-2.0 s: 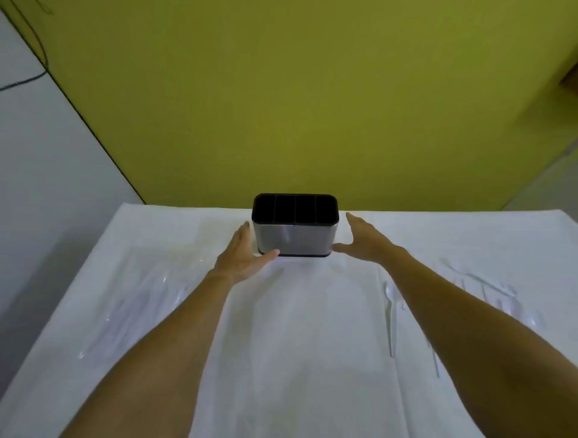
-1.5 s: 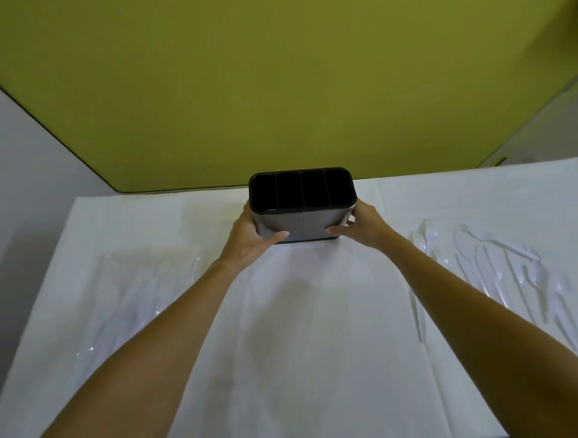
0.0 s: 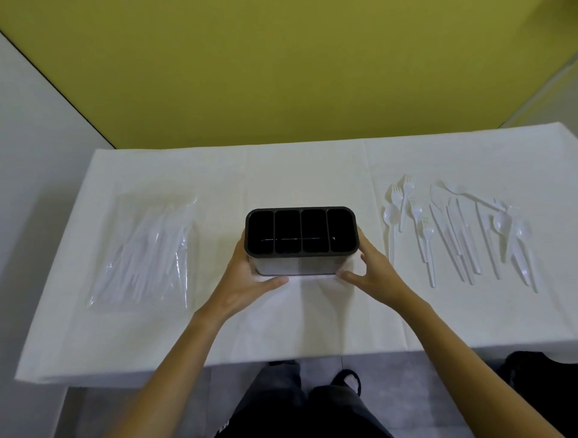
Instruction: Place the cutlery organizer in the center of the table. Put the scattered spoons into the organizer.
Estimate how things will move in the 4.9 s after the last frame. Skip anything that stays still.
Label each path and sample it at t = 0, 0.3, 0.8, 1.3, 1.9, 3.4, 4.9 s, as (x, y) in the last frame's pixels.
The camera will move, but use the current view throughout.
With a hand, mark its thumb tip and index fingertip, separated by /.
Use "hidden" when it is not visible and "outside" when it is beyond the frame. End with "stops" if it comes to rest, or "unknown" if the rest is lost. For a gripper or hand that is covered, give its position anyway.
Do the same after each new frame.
white plastic spoons: (517, 246) (517, 246) (517, 246) (517, 246) (543, 231) (491, 241) (386, 173)
left hand: (285, 275)/(267, 230) (285, 217)/(257, 175) (429, 185)/(418, 159) (404, 214)/(389, 208) (403, 212)/(393, 209) (460, 204)/(455, 209) (305, 150)/(315, 153)
right hand: (334, 271)/(347, 223) (377, 251)/(392, 220) (458, 250)/(469, 229) (538, 247)/(538, 242) (548, 240)/(547, 245) (494, 234)/(476, 243) (391, 179)/(383, 189)

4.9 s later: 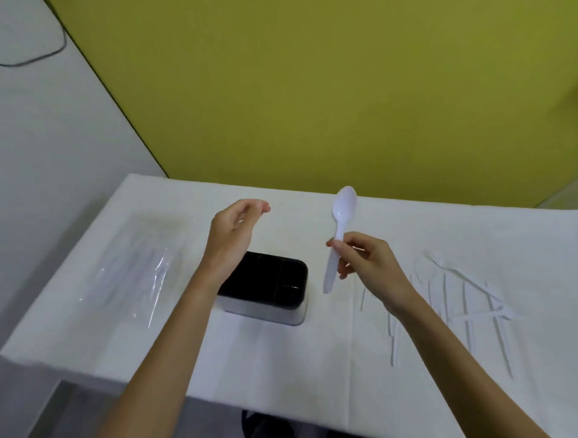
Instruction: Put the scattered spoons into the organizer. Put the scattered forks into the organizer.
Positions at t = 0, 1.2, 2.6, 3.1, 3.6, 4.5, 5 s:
white plastic spoons: (339, 235) (213, 262) (219, 257) stops
white plastic forks: (394, 327) (394, 327) (389, 285) (472, 317) (499, 305) (483, 250) (452, 254)
left hand: (256, 203)/(269, 207) (177, 247)/(222, 248) (370, 266)/(362, 261) (370, 246)/(367, 242) (378, 247)/(367, 248) (406, 285)/(374, 271) (387, 274)/(374, 270)
right hand: (334, 242)/(327, 250) (213, 260)/(222, 249) (405, 317)/(408, 315) (467, 322)/(467, 333) (489, 312)/(501, 329) (480, 257)/(483, 254) (457, 260)/(463, 267)

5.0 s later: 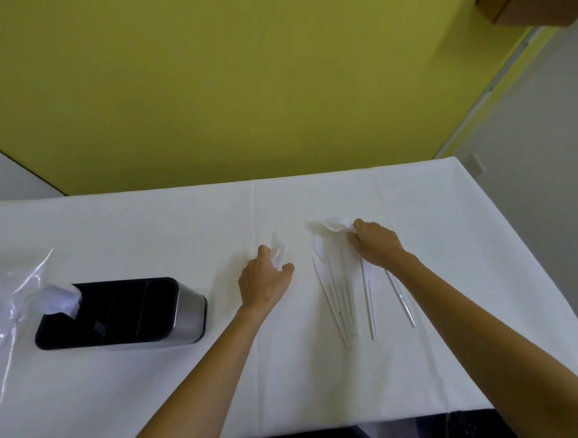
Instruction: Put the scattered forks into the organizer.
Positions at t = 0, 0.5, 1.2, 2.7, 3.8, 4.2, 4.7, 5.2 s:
white plastic forks: (343, 227) (359, 274) (325, 292) (329, 300) (333, 299) (333, 300) (331, 297) (334, 308)
left hand: (284, 261)/(271, 261) (307, 233)/(313, 256) (296, 227)/(300, 221) (324, 260)/(315, 274) (334, 255)/(326, 254) (330, 256)/(326, 266) (332, 254)/(333, 249) (342, 271)/(336, 274)
right hand: (351, 230)/(359, 235) (348, 271)/(341, 285) (322, 284)/(303, 293) (333, 291)/(320, 287) (338, 293)/(321, 303) (340, 292)/(314, 297) (326, 286)/(315, 310) (311, 306)/(312, 312)

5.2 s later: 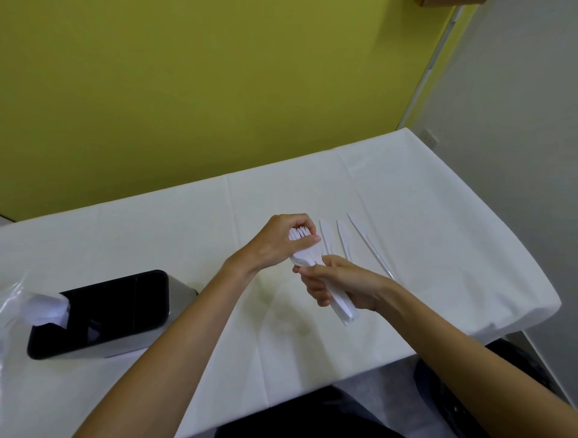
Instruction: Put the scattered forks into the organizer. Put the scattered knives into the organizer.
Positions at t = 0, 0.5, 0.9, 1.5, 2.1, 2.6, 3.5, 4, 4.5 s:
white plastic forks: (318, 269) (306, 263) (196, 226) (86, 292) (93, 300) (83, 303) stops
white plastic knives: (342, 240) (342, 240) (342, 240) (342, 240) (342, 240) (342, 240) (342, 240) (342, 240) (325, 259)
left hand: (320, 235)/(315, 239) (305, 208)/(299, 217) (43, 175)/(82, 178) outside/(51, 283) outside/(59, 285) (1, 305)/(52, 288) (143, 180)/(198, 180) (294, 257)/(294, 262) (300, 245)/(296, 251)
right hand: (297, 271)/(298, 277) (286, 264)/(306, 283) (168, 230)/(183, 254) (57, 317)/(72, 323) (60, 322)/(76, 280) (78, 290)/(74, 269) (281, 251)/(289, 224) (381, 254)/(379, 245) (381, 243)/(376, 247)

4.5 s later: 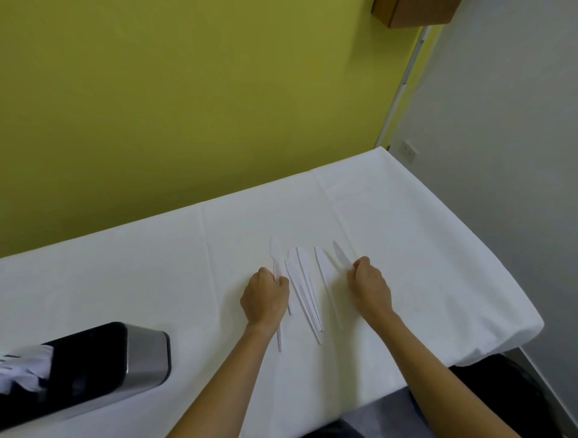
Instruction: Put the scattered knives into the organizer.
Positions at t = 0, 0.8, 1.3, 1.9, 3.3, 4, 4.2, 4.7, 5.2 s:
white plastic knives: (305, 287) (328, 266) (299, 279) (300, 278) (286, 294) (289, 292) (287, 289) (284, 296) (287, 295)
left hand: (277, 276)/(273, 283) (270, 255)/(264, 254) (235, 255)/(237, 256) (236, 258)/(242, 273) (254, 266)/(253, 263) (273, 253)/(274, 242) (275, 255)/(275, 253) (279, 249)/(280, 252) (286, 248)/(284, 252)
right hand: (360, 270)/(355, 275) (341, 283)/(338, 283) (300, 287)/(311, 283) (308, 284)/(312, 284) (276, 288)/(269, 304) (267, 297)/(290, 302) (265, 299)/(290, 307) (266, 290)/(273, 308) (267, 292)/(279, 305)

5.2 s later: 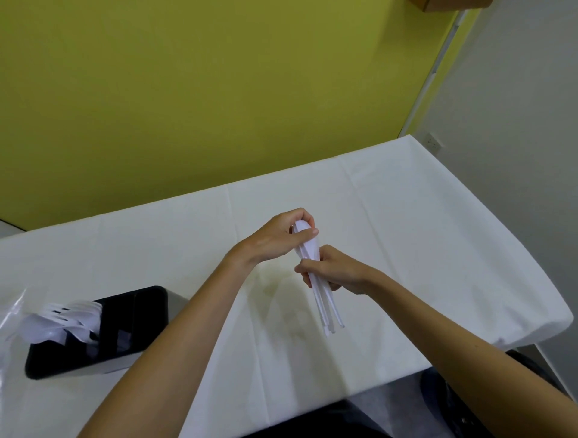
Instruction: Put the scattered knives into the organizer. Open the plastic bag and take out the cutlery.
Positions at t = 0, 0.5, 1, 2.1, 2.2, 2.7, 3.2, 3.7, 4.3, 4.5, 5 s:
black and steel cutlery organizer: (107, 331) (107, 331) (107, 331) (107, 331) (107, 331) (110, 343) (120, 323) (113, 260) stops
white plastic knives: (316, 273) (323, 234) (317, 237) (148, 291) (139, 300) (100, 232) stops
clear plastic bag of cutlery: (8, 325) (8, 325) (8, 325) (8, 325) (8, 325) (8, 325) (8, 325) (8, 325) (8, 325) (8, 325) (40, 364)
left hand: (317, 227)/(314, 231) (243, 240)/(277, 229) (229, 238)/(265, 220) outside/(51, 296) outside/(55, 297) (1, 325)/(54, 303) (32, 325)/(72, 299) (41, 253)/(80, 247) outside outside outside
right hand: (297, 268)/(309, 280) (307, 220)/(311, 236) (294, 230)/(296, 244) (93, 328)/(118, 329) (92, 332)/(109, 338) (84, 307)/(109, 272) (172, 286)/(143, 294) (158, 223)/(149, 228) (166, 298)/(165, 300) (69, 335)/(78, 332) outside/(20, 368)

